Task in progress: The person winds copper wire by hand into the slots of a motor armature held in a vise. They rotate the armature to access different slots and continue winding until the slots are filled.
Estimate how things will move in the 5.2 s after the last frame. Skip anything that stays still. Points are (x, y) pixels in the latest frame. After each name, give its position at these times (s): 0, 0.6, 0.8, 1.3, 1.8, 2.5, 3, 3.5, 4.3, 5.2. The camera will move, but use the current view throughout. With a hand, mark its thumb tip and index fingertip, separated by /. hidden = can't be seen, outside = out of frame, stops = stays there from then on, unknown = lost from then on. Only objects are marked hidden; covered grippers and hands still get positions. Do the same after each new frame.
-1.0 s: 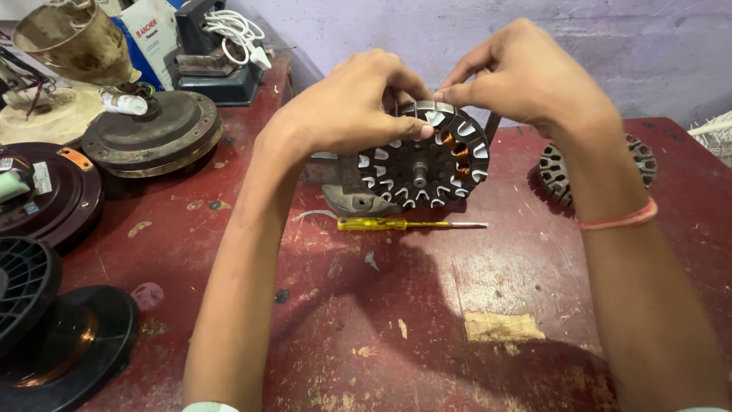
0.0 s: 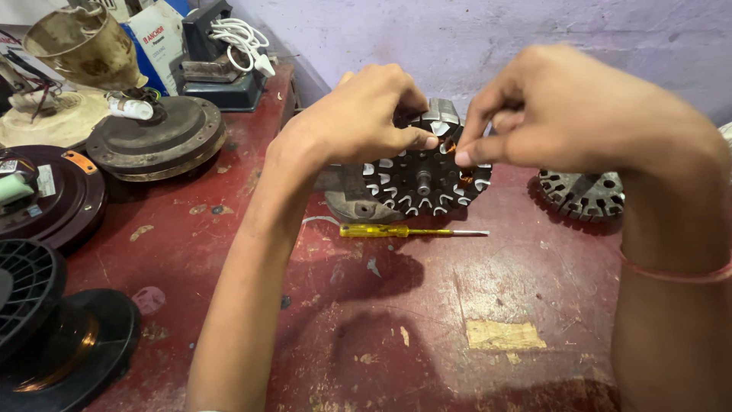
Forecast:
thin copper wire: (453, 151) (454, 192) (445, 171) (440, 139) (439, 99) (427, 84) (437, 110) (449, 113) (450, 143) (451, 142)
left hand: (433, 145)/(413, 120) (436, 165)/(421, 119) (447, 145)/(418, 131) (449, 129)/(420, 131) (432, 133)/(406, 122) (433, 132)/(412, 76) (430, 136)/(422, 119) (431, 158)/(414, 128) (433, 152)/(423, 125) (440, 145)/(444, 124)
right hand: (474, 159)/(478, 157) (467, 203)/(462, 194) (454, 178)/(453, 166) (454, 141)/(453, 139) (453, 87)/(458, 83) (436, 74)/(440, 68) (450, 105)/(455, 92) (461, 107)/(466, 94) (466, 145)/(473, 140) (456, 146)/(465, 148)

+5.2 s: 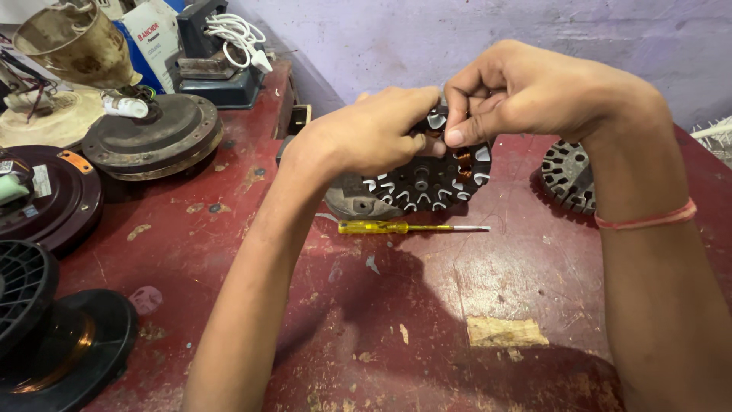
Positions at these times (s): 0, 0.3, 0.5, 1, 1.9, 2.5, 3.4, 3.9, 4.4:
thin copper wire: (446, 137) (441, 146) (438, 159) (428, 169) (413, 100) (418, 98) (434, 104) (455, 102) (460, 125)
left hand: (435, 141)/(439, 119) (452, 173)/(428, 126) (451, 175)/(428, 121) (461, 142)/(453, 108) (422, 132)/(411, 99) (418, 128)/(398, 101) (431, 123)/(404, 129) (429, 135)/(430, 103) (447, 130)/(453, 106)
right hand: (452, 141)/(461, 144) (445, 156)/(456, 155) (442, 171)/(451, 166) (448, 171)/(430, 169) (436, 96)/(420, 86) (434, 92)/(428, 77) (454, 104)/(445, 93) (468, 101)/(470, 86) (516, 107)/(479, 111)

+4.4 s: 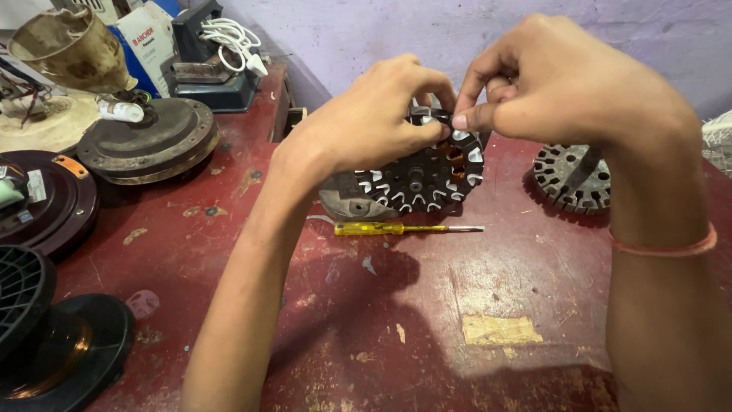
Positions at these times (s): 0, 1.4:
thin copper wire: (452, 125) (453, 144)
right hand: (506, 106)/(471, 111) (485, 132)/(470, 138)

